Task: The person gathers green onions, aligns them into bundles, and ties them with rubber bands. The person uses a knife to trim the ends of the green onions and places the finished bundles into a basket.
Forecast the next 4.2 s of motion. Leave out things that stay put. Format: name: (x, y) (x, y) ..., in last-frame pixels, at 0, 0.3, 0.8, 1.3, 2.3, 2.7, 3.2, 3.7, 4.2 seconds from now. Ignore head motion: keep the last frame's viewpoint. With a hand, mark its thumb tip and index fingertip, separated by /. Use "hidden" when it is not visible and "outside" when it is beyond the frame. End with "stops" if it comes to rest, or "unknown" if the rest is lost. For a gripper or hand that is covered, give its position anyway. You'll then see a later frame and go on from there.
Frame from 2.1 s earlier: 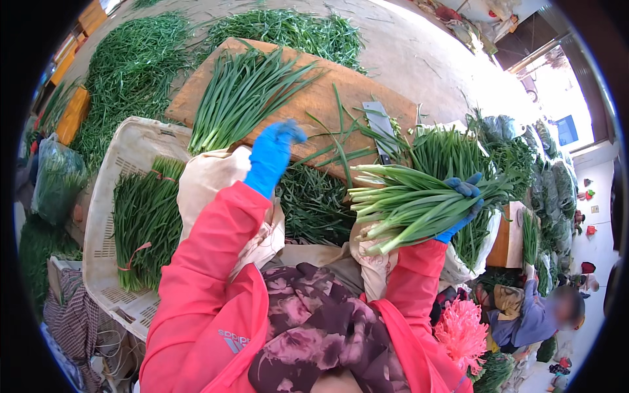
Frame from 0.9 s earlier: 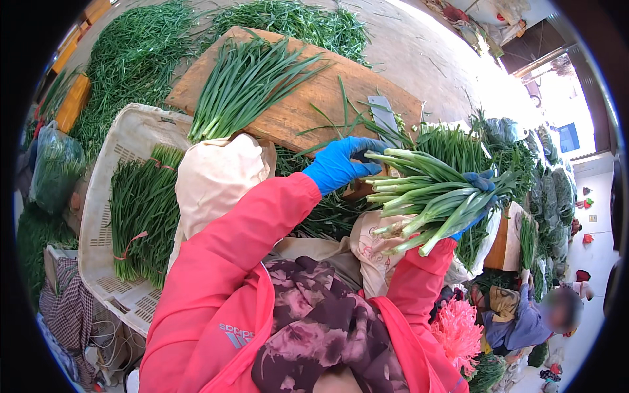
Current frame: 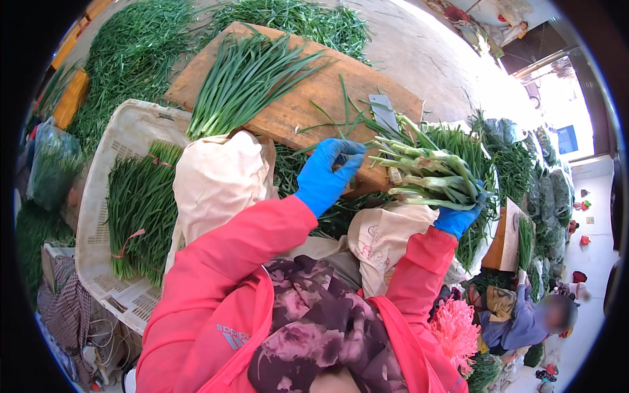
bunch of green onions: (437, 179) (434, 177) (420, 177) (435, 182) (442, 182) (428, 181) (418, 186) (439, 181) (429, 181)
left hand: (359, 165)/(359, 153) (378, 170)/(389, 155) (354, 155)/(350, 146) (345, 148)/(342, 134) (274, 116)/(277, 127) (350, 174)/(351, 159) (351, 176)/(360, 178) (277, 167)/(273, 163) (386, 165)/(387, 146)
right hand: (483, 195)/(476, 180) (480, 189)/(472, 175) (478, 183)/(472, 170) (487, 200)/(481, 188) (486, 204)/(480, 193) (481, 191)/(474, 178) (474, 183)/(469, 165) (488, 201)/(482, 188) (478, 191)/(471, 180)

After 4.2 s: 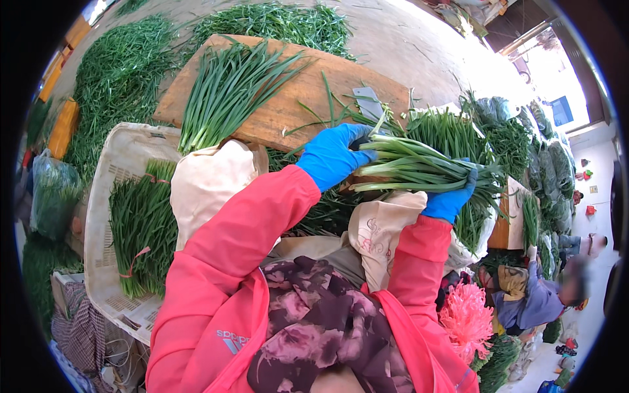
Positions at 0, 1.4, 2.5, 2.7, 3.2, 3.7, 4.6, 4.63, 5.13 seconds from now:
bunch of green onions: (423, 167) (418, 160) (425, 153) (422, 153) (420, 155) (416, 156) (410, 155) (410, 156) (401, 163)
left hand: (374, 156)/(374, 137) (323, 114)/(337, 115) (371, 149)/(372, 143) (355, 120)/(351, 117) (375, 161)/(381, 135) (376, 162)/(390, 137) (355, 152)/(353, 151) (353, 151)/(351, 151) (340, 158)/(345, 154)
right hand: (474, 171)/(465, 161) (466, 172)/(455, 158) (463, 171)/(449, 155) (464, 171)/(450, 154) (467, 172)/(453, 156) (457, 171)/(441, 153) (459, 170)/(447, 157) (458, 169)/(446, 157) (452, 167)/(441, 157)

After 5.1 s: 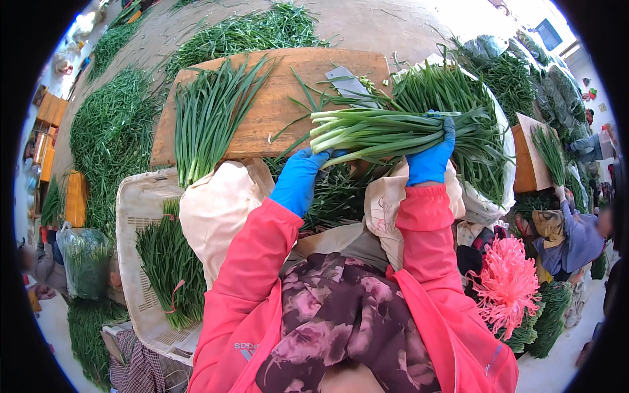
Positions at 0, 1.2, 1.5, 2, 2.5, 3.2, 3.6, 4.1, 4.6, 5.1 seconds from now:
bunch of green onions: (395, 133) (404, 128) (202, 142) (221, 194) (230, 191) (203, 207) (203, 209) stops
left hand: (326, 148)/(331, 142) (290, 156)/(268, 121) (259, 179)/(208, 129) (162, 198)/(162, 182) (167, 191)/(170, 182) (137, 215)/(133, 191) (137, 219)/(131, 192) (136, 219)/(131, 196) (140, 217)/(134, 199) (141, 221)/(135, 203)
right hand: (449, 121)/(433, 114) (418, 108)/(412, 99) (234, 161)/(239, 133) (196, 206)/(189, 194) (329, 198)/(332, 165) (346, 174)/(345, 159) (302, 189)/(299, 181) (330, 178)/(331, 181) (306, 190)/(303, 185) (288, 176)/(285, 170)

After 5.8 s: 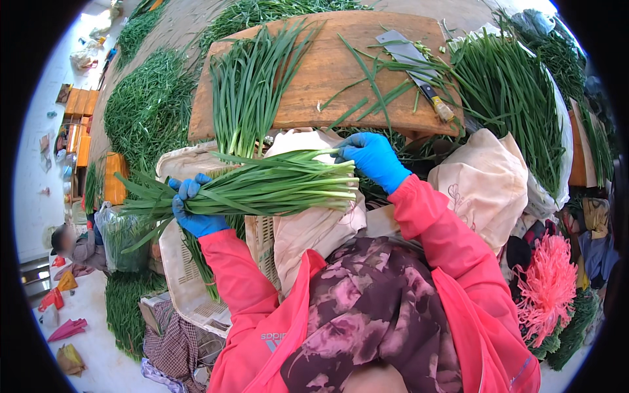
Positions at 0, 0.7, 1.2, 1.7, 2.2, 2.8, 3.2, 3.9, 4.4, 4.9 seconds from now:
bunch of green onions: (246, 191) (250, 182) (259, 173) (258, 173) (249, 177) stops
left hand: (179, 198)/(173, 182) (185, 193)/(186, 180) (199, 194)/(202, 189) (198, 194)/(201, 189) (185, 195)/(189, 192) stops
right hand: (343, 148)/(339, 146) (351, 150)/(348, 153) (448, 106)/(439, 98) (373, 103)/(365, 108) (336, 137)/(333, 126) (379, 119)/(382, 121) (338, 192)/(343, 179) (362, 160)/(375, 153) (332, 165)/(342, 159) (350, 156)/(346, 150)

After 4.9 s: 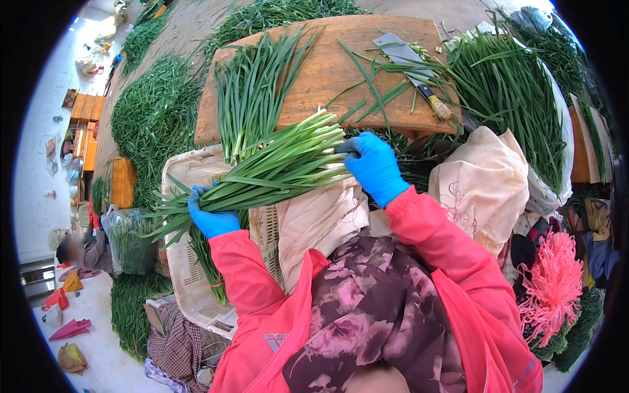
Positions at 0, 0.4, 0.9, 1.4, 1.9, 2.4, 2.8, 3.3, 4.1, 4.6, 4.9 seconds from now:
bunch of green onions: (255, 176) (258, 177) (256, 184) (264, 179) (271, 175) (266, 174) (265, 176) (262, 178) (262, 180) (262, 180) (252, 184)
left hand: (194, 193)/(197, 190) (197, 194)/(201, 191) (196, 196)/(202, 197) (205, 196)/(211, 197) (228, 193)/(235, 189) (226, 198)/(233, 190) (218, 199)/(225, 188) (207, 199)/(212, 194) (216, 196)/(222, 189) (202, 198)/(206, 195) (189, 195)/(191, 188)
right hand: (350, 156)/(346, 150) (357, 148)/(356, 148) (337, 161)/(344, 160) (350, 150)/(354, 146) (356, 156)/(357, 149) (359, 159)/(361, 145) (337, 145)/(347, 145) (330, 145)/(338, 144) (336, 128)/(333, 114) (398, 104)/(381, 120) (319, 183)/(324, 178)

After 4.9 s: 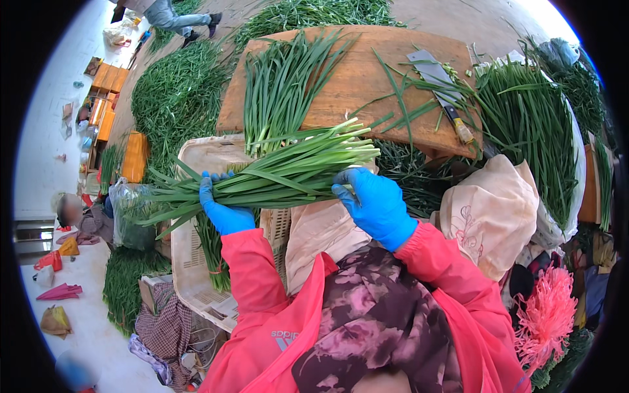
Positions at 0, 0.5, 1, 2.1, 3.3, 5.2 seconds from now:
bunch of green onions: (270, 179) (263, 179) (266, 179) (306, 108) (400, 86) (382, 88)
left hand: (205, 180)/(208, 174) (205, 179)/(202, 165) (207, 179)/(208, 161) (321, 142)/(284, 79) (364, 121)/(386, 130) (255, 108)/(248, 115)
right hand: (338, 189)/(344, 184) (327, 174)/(332, 169) (356, 140)/(348, 145) (306, 149)/(325, 90) (415, 50)/(402, 53) (290, 122)/(314, 118)

